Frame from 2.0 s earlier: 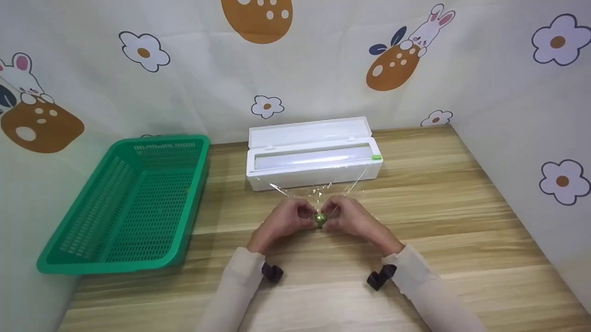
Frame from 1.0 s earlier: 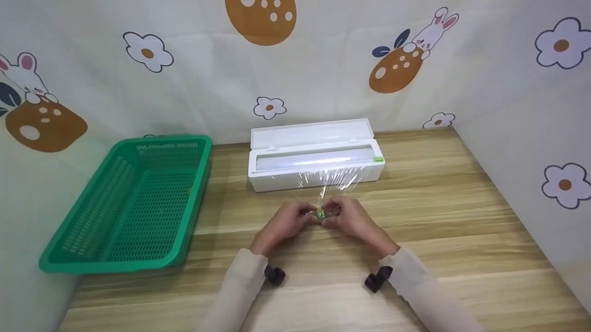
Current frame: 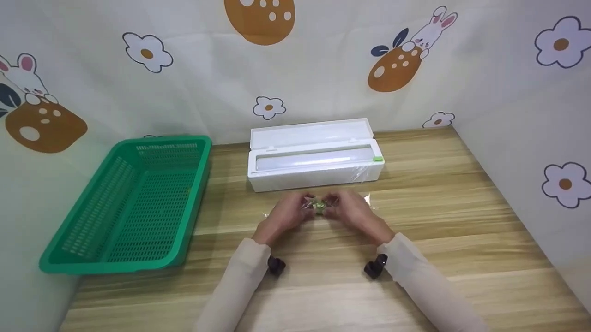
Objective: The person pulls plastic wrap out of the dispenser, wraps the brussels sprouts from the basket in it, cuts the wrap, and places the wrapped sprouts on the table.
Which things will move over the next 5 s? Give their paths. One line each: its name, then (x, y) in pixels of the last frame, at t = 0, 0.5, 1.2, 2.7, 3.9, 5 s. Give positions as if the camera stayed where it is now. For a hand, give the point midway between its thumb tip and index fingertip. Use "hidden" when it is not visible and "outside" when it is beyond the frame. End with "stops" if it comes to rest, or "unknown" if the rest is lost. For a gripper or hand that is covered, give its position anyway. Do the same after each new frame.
green brussels sprout: (319, 207) (318, 201) (316, 197) stops
left hand: (312, 208) (309, 204) (307, 199) (306, 192) (329, 162) (374, 161)
right hand: (319, 211) (319, 205) (318, 200) (331, 181) (369, 162) (370, 163)

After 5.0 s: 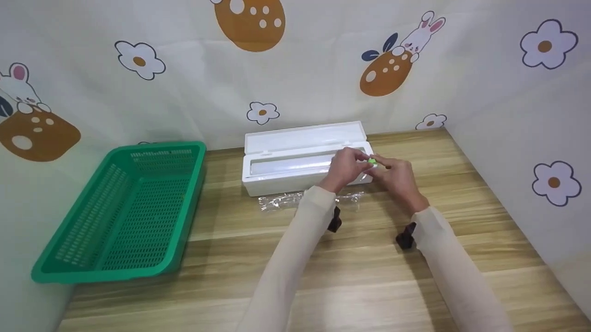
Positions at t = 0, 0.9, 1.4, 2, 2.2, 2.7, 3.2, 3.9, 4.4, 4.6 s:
green slide cutter tab: (371, 160) (366, 161) (360, 163) (312, 169) (309, 168) (286, 171) (247, 176) stops
left hand: (367, 164) (362, 165) (354, 166) (309, 171) (306, 172) (282, 174) (244, 178) (248, 176) (279, 187) (291, 195)
right hand: (363, 165) (363, 167) (364, 167) (363, 168) (363, 168) (364, 167) (364, 168) (363, 168) (353, 171) (340, 180)

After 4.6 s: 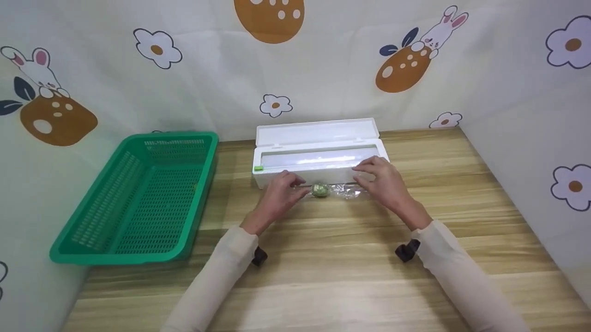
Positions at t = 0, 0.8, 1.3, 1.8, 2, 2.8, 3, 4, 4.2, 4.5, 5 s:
left hand: (302, 189) (277, 175) (275, 181) (274, 199) (275, 207) (291, 200) (305, 199) (308, 195) (307, 198) (315, 190) (312, 195)
right hand: (352, 176) (365, 168) (366, 173) (368, 191) (368, 198) (359, 193) (340, 192) (316, 200) (319, 200) (319, 198) (323, 194)

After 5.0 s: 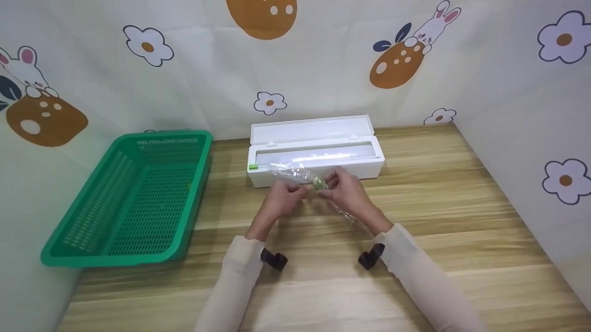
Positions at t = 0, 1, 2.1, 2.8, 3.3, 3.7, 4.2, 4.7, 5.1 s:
green brussels sprout: (319, 184) (314, 177) (318, 193) (321, 194) (324, 195) (318, 191) stops
left hand: (308, 193) (309, 179) (315, 198) (320, 201) (321, 195) (317, 194) (317, 194) (317, 196) (314, 191)

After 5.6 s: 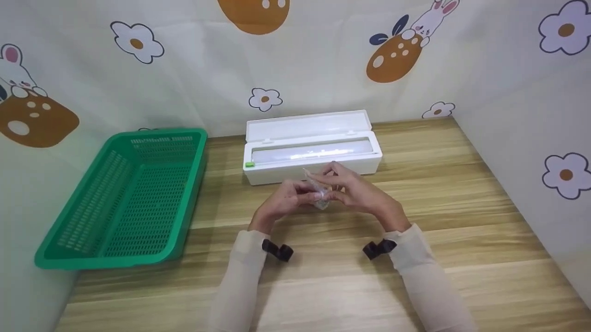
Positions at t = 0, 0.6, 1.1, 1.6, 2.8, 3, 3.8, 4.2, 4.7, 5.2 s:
green brussels sprout: (320, 199) (317, 196) (319, 184) stops
clear plastic wrap sheet: (319, 194) (317, 195) (319, 183) (320, 185) (320, 183) (318, 181) (318, 184) stops
left hand: (318, 196) (318, 192) (318, 184) (320, 186) (319, 185) (316, 186) (312, 183) (314, 182) (313, 185) (308, 180)

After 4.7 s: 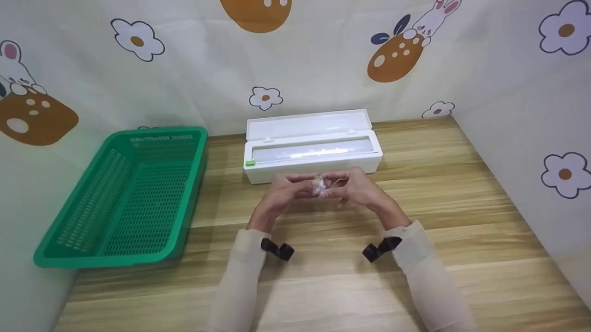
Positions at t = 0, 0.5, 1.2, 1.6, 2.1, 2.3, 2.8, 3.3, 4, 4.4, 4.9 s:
green brussels sprout: (319, 186) (317, 182) (314, 186) (304, 192) (284, 196) (278, 195) (269, 203) (257, 209) stops
clear plastic wrap sheet: (319, 186) (318, 185) (314, 185) (304, 191) (284, 195) (278, 195) (269, 203) (257, 209) stops
left hand: (314, 183) (309, 179) (308, 184) (300, 193) (280, 198) (274, 196) (262, 202) (251, 209) (249, 209) (243, 206) (238, 205)
right hand: (317, 188) (317, 186) (314, 186) (304, 192) (285, 197) (279, 197) (268, 206) (257, 211) (257, 210) (261, 205) (265, 206)

